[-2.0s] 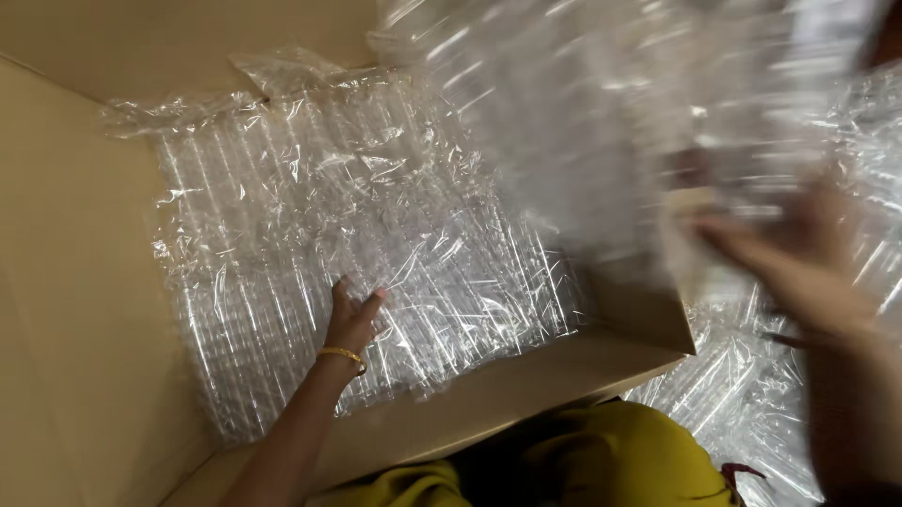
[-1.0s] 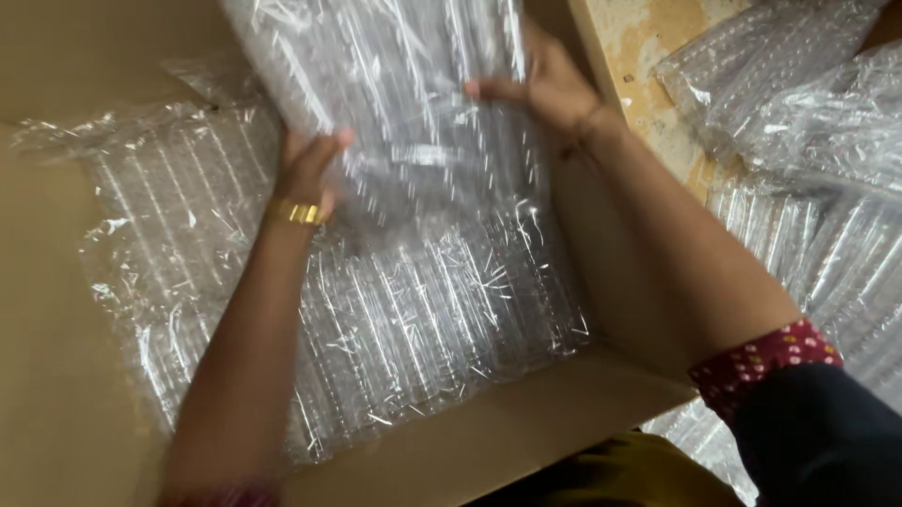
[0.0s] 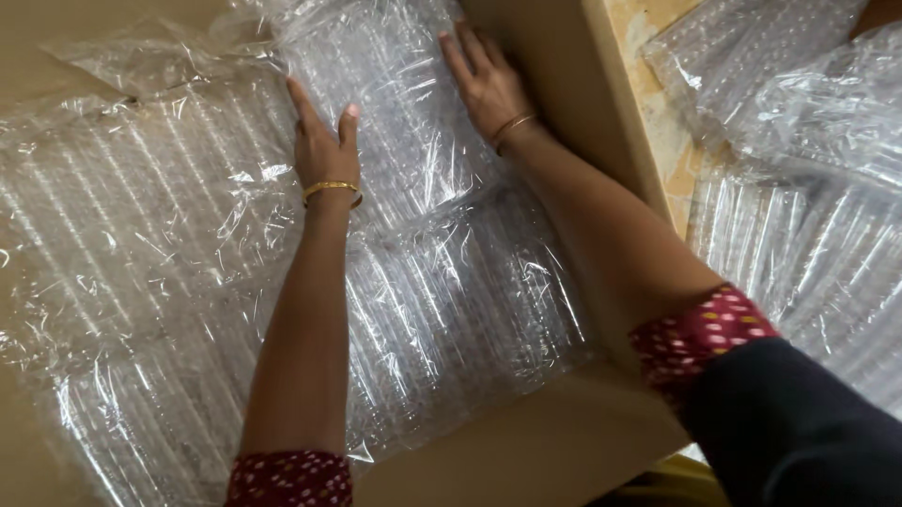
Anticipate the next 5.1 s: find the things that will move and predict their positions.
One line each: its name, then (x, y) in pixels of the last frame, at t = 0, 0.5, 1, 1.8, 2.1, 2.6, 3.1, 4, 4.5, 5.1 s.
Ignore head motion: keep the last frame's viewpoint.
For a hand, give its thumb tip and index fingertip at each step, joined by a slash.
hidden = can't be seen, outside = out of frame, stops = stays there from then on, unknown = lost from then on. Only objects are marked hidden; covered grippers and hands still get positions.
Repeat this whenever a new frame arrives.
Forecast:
clear plastic tray bundle: (395, 113) (399, 112) (422, 93) stops
clear plastic tray bundle: (740, 232) (740, 232) (741, 234) (674, 198) (619, 178) (615, 220) (583, 195) (668, 175) (136, 50) (273, 175)
left hand: (355, 109)/(284, 77) (369, 116)/(333, 64) (431, 123)/(421, 70) (659, 190)/(663, 165) (610, 162)/(582, 159) (516, 159)/(495, 143) (502, 141)/(497, 155) (643, 128)/(603, 151) (53, 119)/(72, 110) (206, 160)/(200, 191)
right hand: (474, 78)/(440, 30) (480, 101)/(473, 58) (676, 255)/(695, 247) (717, 286)/(754, 270) (651, 372)/(680, 369) (708, 204)/(730, 164) (556, 206)/(590, 155) (719, 168)/(699, 172) (305, 105)/outside (310, 172)/(282, 106)

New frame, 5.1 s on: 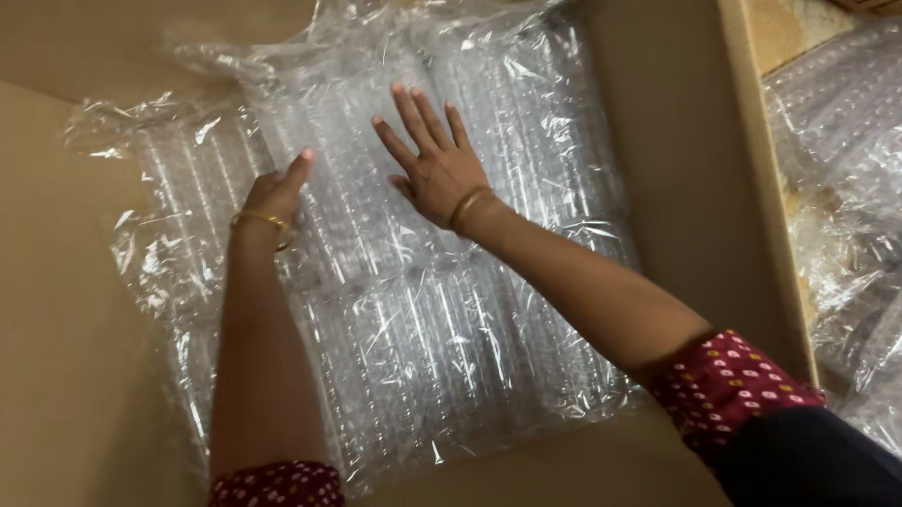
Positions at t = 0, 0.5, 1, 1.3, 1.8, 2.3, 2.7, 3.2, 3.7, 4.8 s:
clear plastic tray bundle: (359, 176) (355, 152) stops
clear plastic tray bundle: hidden hidden hidden (739, 441) (737, 412) (709, 220) (673, 247) (675, 248) (651, 245) outside
left hand: (308, 156)/(293, 183) (398, 174)/(380, 131) (627, 194)/(650, 139) (842, 256)/(840, 224) (711, 223)/(695, 198) (637, 218)/(617, 182) (617, 272)/(616, 245) (620, 201)/(593, 200) (596, 203)/(548, 190) (796, 66)/outside
right hand: (398, 177)/(386, 114) (395, 171)/(385, 111) (827, 354)/(829, 335) (679, 365)/(693, 356) (692, 328)/(729, 339) (680, 323)/(659, 297) (840, 150)/(814, 159) (699, 321)/(712, 316) (638, 280)/(674, 242) outside

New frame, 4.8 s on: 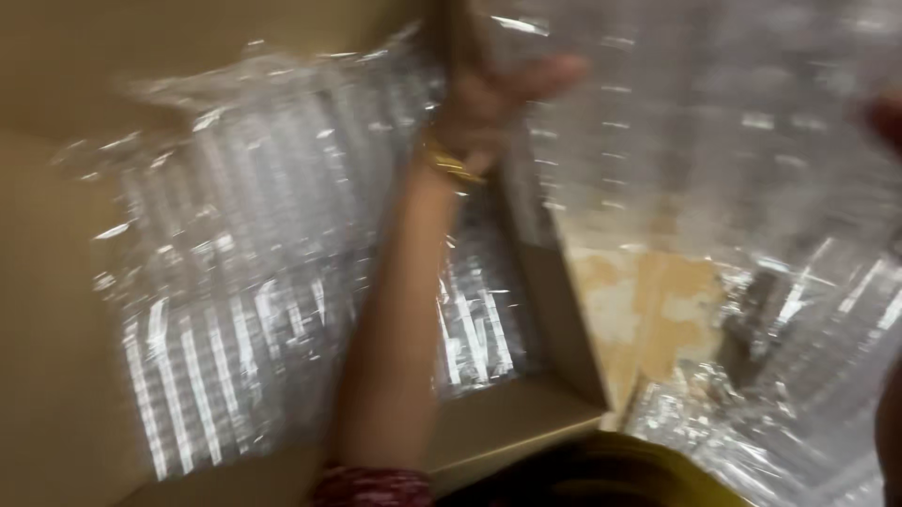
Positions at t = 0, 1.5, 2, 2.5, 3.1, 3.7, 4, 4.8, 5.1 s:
clear plastic tray bundle: (705, 120) (225, 217) (194, 220) (160, 209) stops
clear plastic tray bundle: hidden hidden hidden hidden (698, 467) (717, 241) (573, 272) (605, 299) (657, 261)
left hand: (559, 80)/outside (181, 210)/(138, 180) (292, 221)/(274, 184) (360, 195)/(347, 144) (625, 296)/(616, 271) (544, 170)/(528, 182) (535, 213)/(489, 206) (582, 274)/(585, 230) (626, 240)/(604, 199)
right hand: (840, 113)/outside (223, 219)/(225, 154) (370, 174)/(391, 116) (511, 225)/(506, 157) (601, 376)/(646, 374) (756, 387)/(786, 393) (648, 396)/(657, 386) (633, 344)/(606, 337) (692, 286)/(696, 285)

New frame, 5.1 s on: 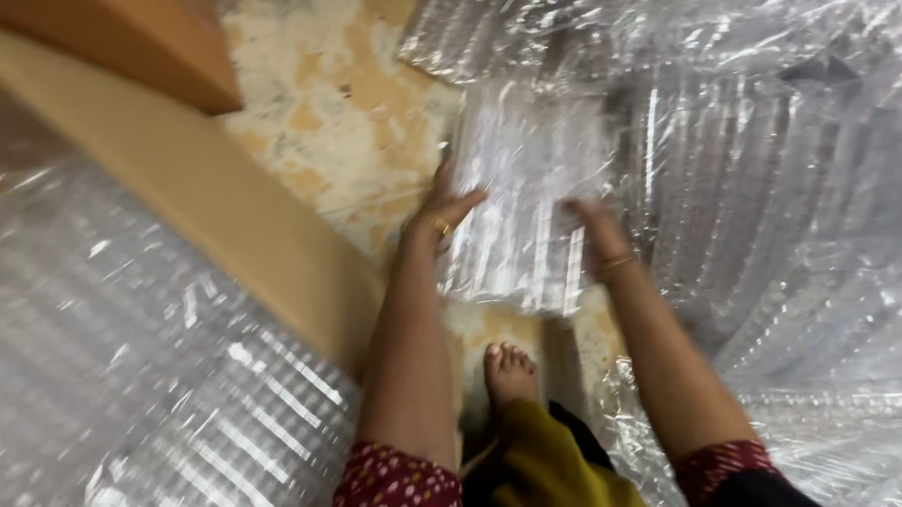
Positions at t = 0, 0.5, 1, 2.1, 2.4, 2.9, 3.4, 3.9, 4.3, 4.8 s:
clear plastic tray bundle: (524, 197) (26, 337) (297, 350) (259, 410) stops
clear plastic tray bundle: (472, 35) (472, 35) (472, 35) (472, 35) (486, 31) (392, 197) (467, 201) (467, 191) (497, 193) (472, 193)
left hand: (487, 189)/(452, 152) outside (255, 404)/(278, 383) (317, 461)/(306, 442) (295, 298)/(275, 248) (415, 195)/(363, 167) (455, 230)/(493, 205) (472, 191)/(416, 176) (474, 163)/(458, 134) (452, 209)/(419, 209)
right hand: (572, 202)/(582, 191) (248, 295)/(218, 118) (400, 292)/(387, 287) (370, 148)/(368, 120) (487, 138)/(490, 85) (675, 15)/outside unknown

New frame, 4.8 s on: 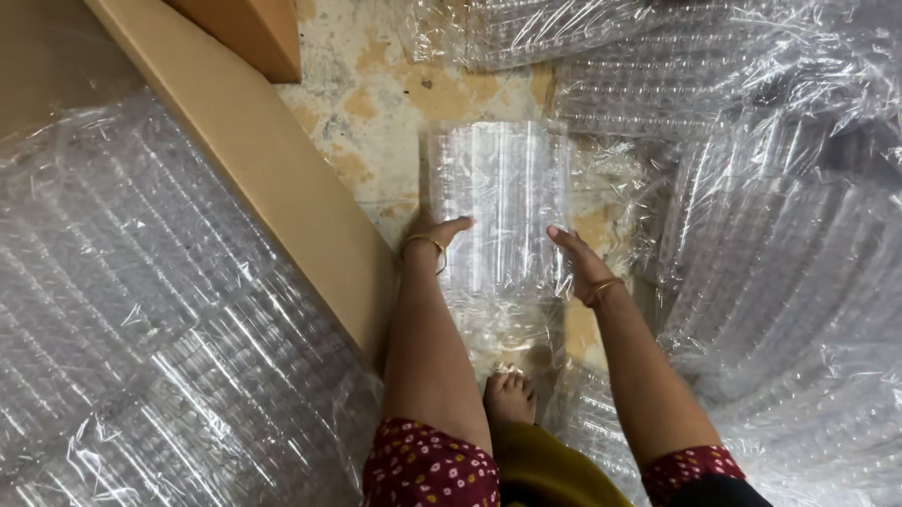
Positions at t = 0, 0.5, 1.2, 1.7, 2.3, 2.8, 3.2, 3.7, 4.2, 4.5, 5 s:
clear plastic tray bundle: (500, 208) (555, 121) (212, 435) (159, 444) stops
clear plastic tray bundle: hidden hidden hidden hidden (591, 279) (486, 230) (504, 226) (516, 222) (611, 128) (245, 272) (95, 493)
left hand: (478, 221)/(442, 213) (381, 145)/(399, 84) (211, 460)/(177, 441) (225, 479)/(148, 424) (378, 327)/(383, 265) (482, 257)/(452, 219) (474, 217)/(457, 199) (490, 238)/(439, 218) (515, 158)/(492, 148) (26, 361)/(31, 285) outside/(41, 505)
right hand: (545, 231)/(573, 225) (627, 178)/(700, 27) (291, 472)/(216, 432) (474, 303)/(459, 274) (600, 272)/(618, 231) (683, 127)/(672, 90) (678, 151)/(718, 99) (557, 252)/(573, 232) (651, 179)/(710, 139) (303, 285)/(357, 197) outside/(99, 432)

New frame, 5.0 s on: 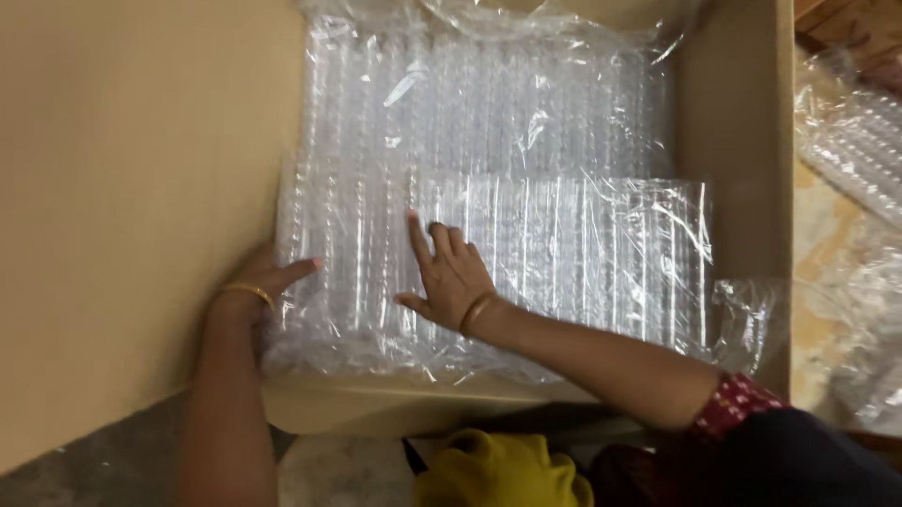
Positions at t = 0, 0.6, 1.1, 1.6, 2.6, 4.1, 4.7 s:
clear plastic tray bundle: (352, 261) (364, 260) (339, 262) (351, 208) hidden hidden hidden
clear plastic tray bundle: outside outside outside outside outside (780, 293) (758, 274)
left hand: (318, 266)/(296, 244) (327, 286)/(307, 240) (318, 354)/(307, 355) (417, 307)/(416, 263) (726, 330)/(702, 319) (703, 316)/(672, 276) (678, 300)/(659, 257)
right hand: (394, 297)/(413, 221) (396, 323)/(377, 260) (502, 308)/(470, 254) (799, 380)/(861, 353) (794, 425)/(833, 389) (787, 285)/(822, 268) (733, 326)/(734, 328)

